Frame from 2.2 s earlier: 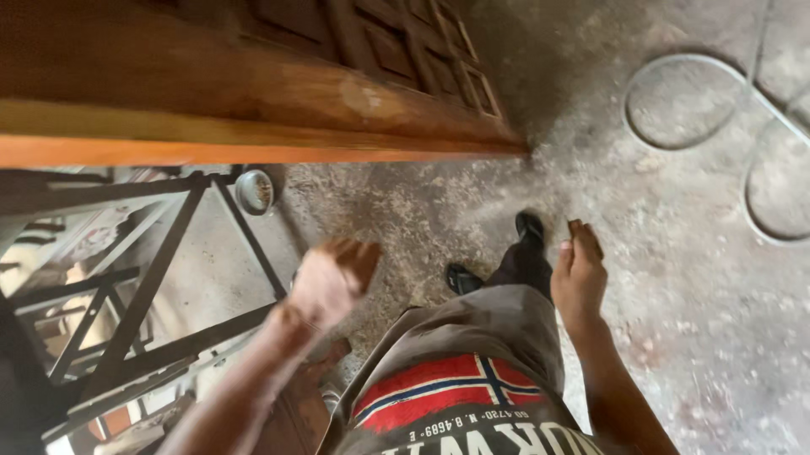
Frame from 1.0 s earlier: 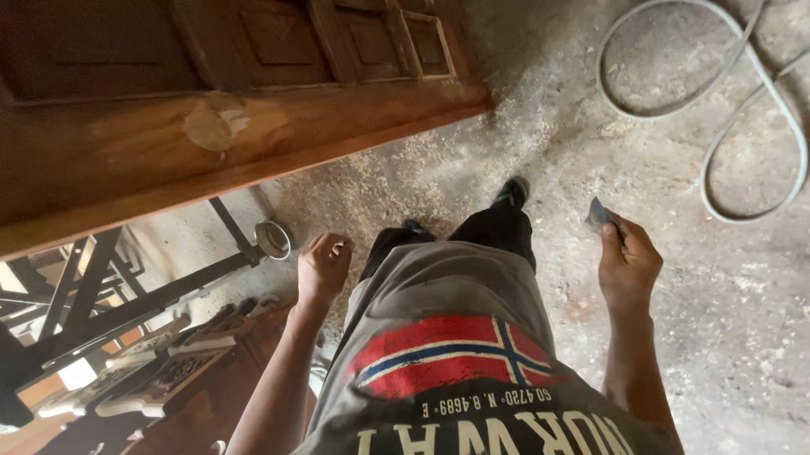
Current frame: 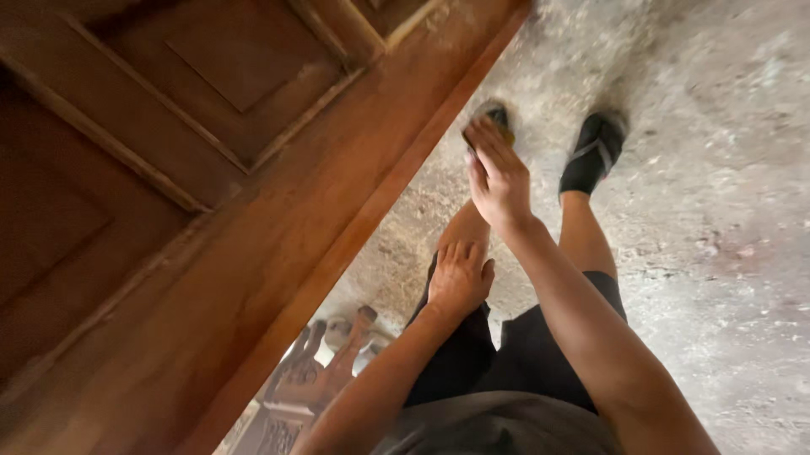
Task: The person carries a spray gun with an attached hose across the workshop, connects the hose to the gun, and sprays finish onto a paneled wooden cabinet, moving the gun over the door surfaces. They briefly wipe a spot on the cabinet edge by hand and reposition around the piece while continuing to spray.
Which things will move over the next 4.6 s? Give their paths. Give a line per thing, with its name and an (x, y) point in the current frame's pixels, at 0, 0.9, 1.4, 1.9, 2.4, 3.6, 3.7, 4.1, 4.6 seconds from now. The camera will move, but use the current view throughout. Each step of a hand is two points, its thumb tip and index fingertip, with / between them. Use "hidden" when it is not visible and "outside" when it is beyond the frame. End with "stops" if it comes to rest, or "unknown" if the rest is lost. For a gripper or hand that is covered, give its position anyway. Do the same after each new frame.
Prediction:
left hand: (490, 263)/(479, 245) (489, 267)/(478, 247) (487, 247)/(482, 240) outside/(777, 121) unknown
right hand: (471, 151)/(468, 129) (424, 185)/(426, 157) (620, 291)/(632, 255) unknown

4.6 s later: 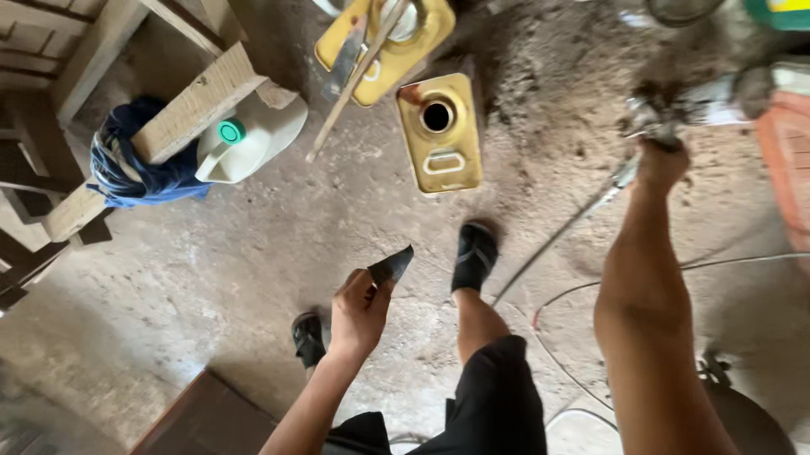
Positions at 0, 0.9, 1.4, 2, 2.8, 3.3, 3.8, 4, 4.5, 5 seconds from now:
small dark sandpaper piece: (391, 265) outside hidden hidden hidden hidden hidden hidden hidden hidden
metal spray gun with white cup: (671, 114) (265, 399) outside outside outside outside outside outside outside outside
long gray air hose: (544, 246) (259, 452) outside outside outside outside outside outside outside outside
left hand: (384, 284)/(376, 285) outside outside outside outside outside outside outside outside outside
right hand: (626, 122)/(671, 118) (273, 417)/(284, 403) outside outside outside outside outside outside outside outside

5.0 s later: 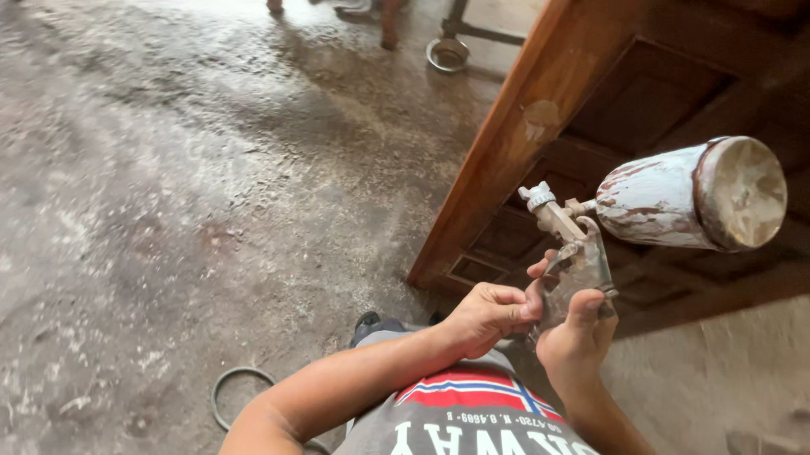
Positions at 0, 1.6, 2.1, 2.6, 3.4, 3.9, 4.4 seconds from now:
metal spray gun with white cup: (578, 240) (589, 258) (592, 260) (589, 262) (754, 145) (514, 242) (537, 234)
long gray air hose: (240, 370) (347, 279) (353, 278) (396, 269) (452, 259) (387, 214) (399, 208)
left hand: (528, 308)/(531, 311) (515, 87)/(519, 3) (523, 86)/(509, 5) (437, 185)/(427, 174) (393, 286)/(393, 285) (355, 222)/(357, 214) (360, 230)/(361, 224)
right hand: (599, 305)/(558, 259) (606, 293)/(575, 274) (609, 296)/(578, 278) (609, 300)/(581, 278) (706, 222)/(699, 191) (497, 277)/(506, 274) (508, 282)/(516, 267)

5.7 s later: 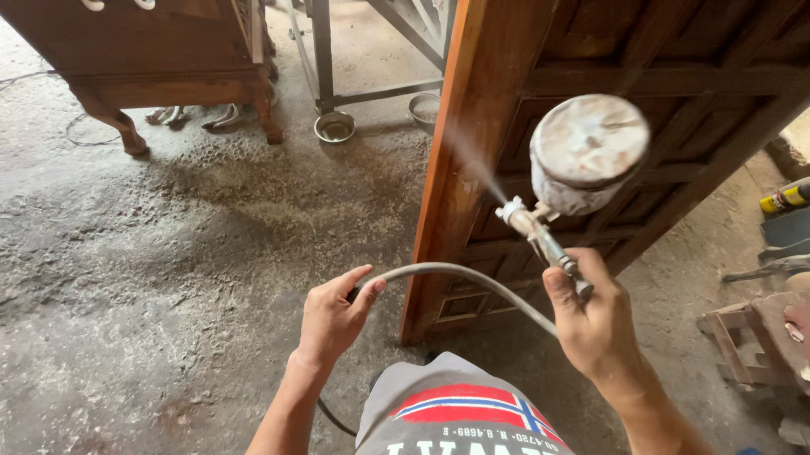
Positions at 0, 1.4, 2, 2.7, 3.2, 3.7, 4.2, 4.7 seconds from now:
metal spray gun with white cup: (542, 230) (369, 183) (604, 31) (632, 106) (618, 152) (642, 139) (545, 248) (589, 155)
long gray air hose: (418, 268) (343, 359) (477, 279) (400, 250) (409, 265) (411, 253) (405, 287) (425, 240)
left hand: (381, 282)/(368, 265) (399, 285)/(408, 260) (456, 301)/(444, 296) (338, 278)/(331, 262) (358, 290)/(352, 275) (355, 288)/(348, 274) (369, 303)/(365, 291) (380, 259)/(372, 242)
right hand: (554, 271)/(554, 270) (394, 251)/(362, 223) (659, 115)/(552, 53) (646, 162)/(613, 182) (634, 209)/(606, 215) (656, 217)/(629, 202) (553, 293)/(555, 286) (601, 200)/(592, 218)

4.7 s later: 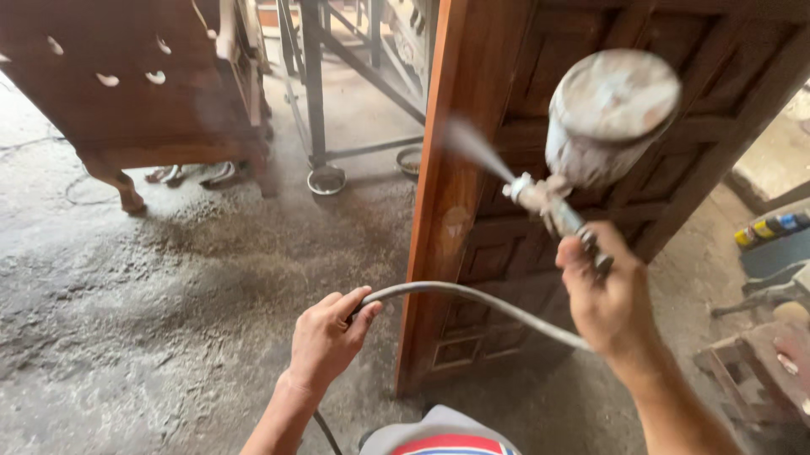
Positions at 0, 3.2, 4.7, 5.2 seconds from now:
long gray air hose: (418, 286) outside outside outside
left hand: (376, 306)/(367, 290) outside outside unknown

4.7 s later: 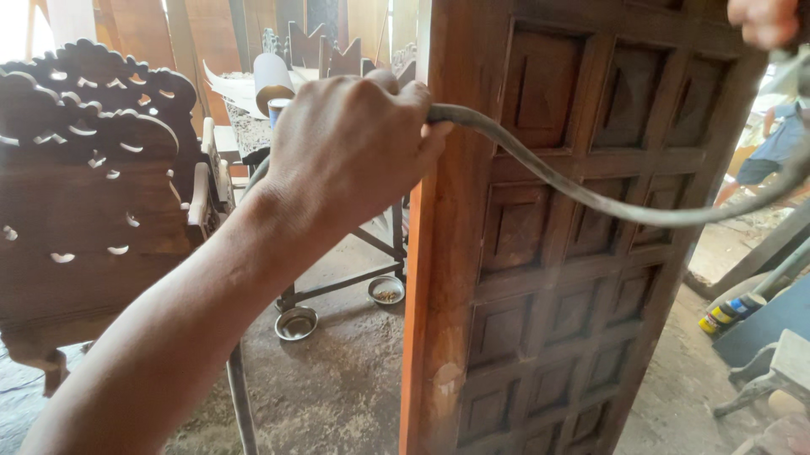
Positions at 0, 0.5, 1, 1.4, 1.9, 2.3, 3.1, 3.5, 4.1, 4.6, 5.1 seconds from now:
metal spray gun with white cup: hidden hidden hidden (631, 204) (673, 174) (681, 254) outside outside outside outside outside
long gray air hose: (513, 145) (494, 146) (478, 147) (491, 302) (496, 314) (482, 334) outside outside outside outside outside

